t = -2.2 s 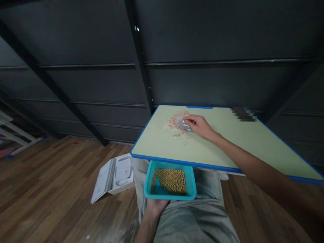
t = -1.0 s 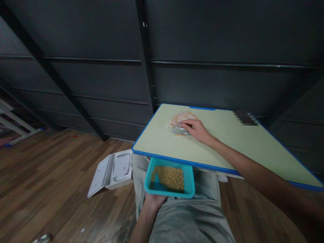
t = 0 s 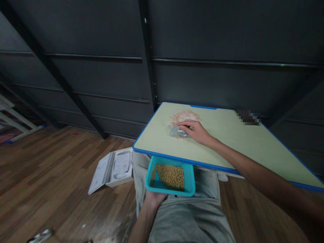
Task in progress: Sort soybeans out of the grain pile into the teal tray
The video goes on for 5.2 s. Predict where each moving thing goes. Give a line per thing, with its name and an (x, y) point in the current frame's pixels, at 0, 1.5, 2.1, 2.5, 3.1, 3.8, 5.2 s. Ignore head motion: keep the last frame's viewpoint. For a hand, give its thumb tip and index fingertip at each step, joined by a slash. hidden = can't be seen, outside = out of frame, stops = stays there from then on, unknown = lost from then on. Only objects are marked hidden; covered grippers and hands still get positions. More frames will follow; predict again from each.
clear plastic protractor: (178, 132) (178, 134) (177, 135) (177, 137) (176, 142) (177, 147) (223, 136)
left hand: (157, 174)/(161, 169) (158, 173)/(163, 167) (158, 173)/(162, 169) (158, 173)/(163, 169) (158, 174)/(164, 167) (161, 173)/(166, 165) (164, 175)/(167, 171)
right hand: (180, 127)/(175, 127) (179, 129)/(175, 128) (178, 131)/(174, 130) (177, 133)/(173, 132) (176, 136)/(171, 136) (178, 144)/(173, 142) (231, 117)/(233, 114)

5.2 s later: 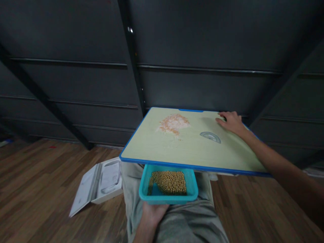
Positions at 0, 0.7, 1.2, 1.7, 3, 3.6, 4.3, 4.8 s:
teal plastic tray: (169, 184) (168, 184) (170, 184) (165, 184) (160, 182) (163, 183) (166, 184) (167, 184)
clear plastic protractor: (211, 137) (208, 137) (204, 165) (186, 116) (181, 137) (188, 136) (178, 148) (167, 147)
left hand: (156, 183)/(159, 179) (153, 185)/(157, 178) (158, 184)/(159, 180) (155, 183)/(159, 179) (150, 185)/(152, 175) (151, 183)/(155, 176) (155, 181)/(159, 175) (154, 180)/(159, 174)
right hand: (216, 119)/(217, 116) (202, 141)/(200, 135) (215, 173)/(200, 164) (186, 112)/(180, 110) (183, 134)/(183, 133) (189, 134)/(190, 133) (178, 146)/(178, 144) (167, 144)/(164, 142)

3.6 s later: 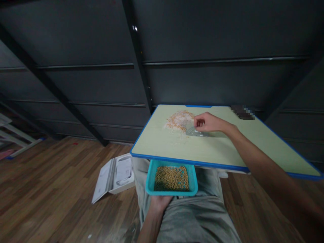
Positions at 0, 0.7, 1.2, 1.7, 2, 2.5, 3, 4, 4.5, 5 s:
clear plastic protractor: (196, 132) (186, 144) (174, 143) (182, 126) (183, 122) (181, 125) (178, 128) (176, 134) (174, 136) (173, 141)
right hand: (197, 130)/(197, 129) (185, 142)/(185, 140) (174, 140)/(171, 138) (183, 124)/(179, 121) (186, 119)/(184, 119) (183, 122)/(181, 123) (180, 126)/(178, 126) (178, 130)/(175, 130) (176, 133)/(173, 133) (174, 138)/(170, 138)

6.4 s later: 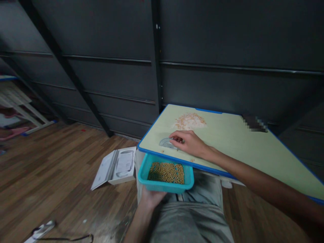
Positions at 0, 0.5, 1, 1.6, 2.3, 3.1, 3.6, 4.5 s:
teal plastic tray: (166, 173) (171, 175) (178, 180) (178, 180) (184, 182) (176, 179) stops
clear plastic protractor: (169, 143) (182, 136) (192, 139) (191, 144) (190, 156) (189, 127) (190, 124) (187, 126)
left hand: (153, 167)/(163, 161) (159, 170)/(167, 164) (166, 175)/(171, 171) (165, 175)/(170, 170) (172, 176)/(176, 167) (164, 174)/(169, 172) (164, 172)/(169, 171) (165, 172)/(171, 169)
right hand: (171, 143)/(169, 141) (184, 134)/(183, 133) (194, 137)/(192, 137) (193, 141)/(191, 140) (190, 153)/(190, 151) (191, 124)/(189, 124) (193, 122)/(191, 121) (190, 123)/(188, 123)

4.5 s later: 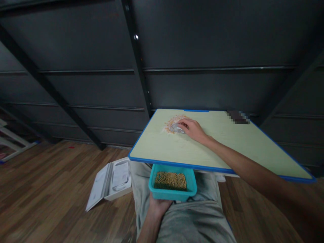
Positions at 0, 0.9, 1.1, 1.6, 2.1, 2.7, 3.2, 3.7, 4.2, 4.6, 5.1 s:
clear plastic protractor: (177, 128) (175, 132) (174, 132) (173, 134) (172, 135) (173, 133) (171, 136) (170, 138) (170, 141) (169, 151) (168, 156)
right hand: (178, 126)/(177, 126) (177, 128)/(175, 128) (176, 128)/(174, 128) (175, 130)/(173, 130) (174, 131)/(172, 131) (175, 130)/(173, 130) (173, 133)/(171, 132) (172, 135)/(169, 134) (171, 138)/(169, 136) (168, 148)/(168, 146) (167, 152)/(167, 150)

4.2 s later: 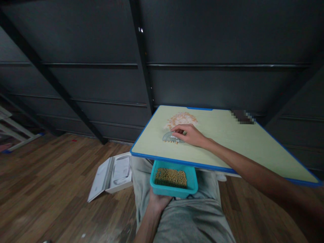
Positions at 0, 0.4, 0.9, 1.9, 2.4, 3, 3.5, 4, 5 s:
clear plastic protractor: (172, 138) (170, 148) (170, 152) (179, 125) (181, 123) (179, 126) (177, 128) (176, 129) (174, 133)
right hand: (174, 135)/(171, 133) (170, 144)/(170, 143) (169, 149)/(169, 147) (181, 122)/(178, 121) (184, 120)/(180, 120) (181, 122)/(178, 122) (180, 123)/(177, 123) (179, 124)/(176, 125) (177, 128)/(174, 129)

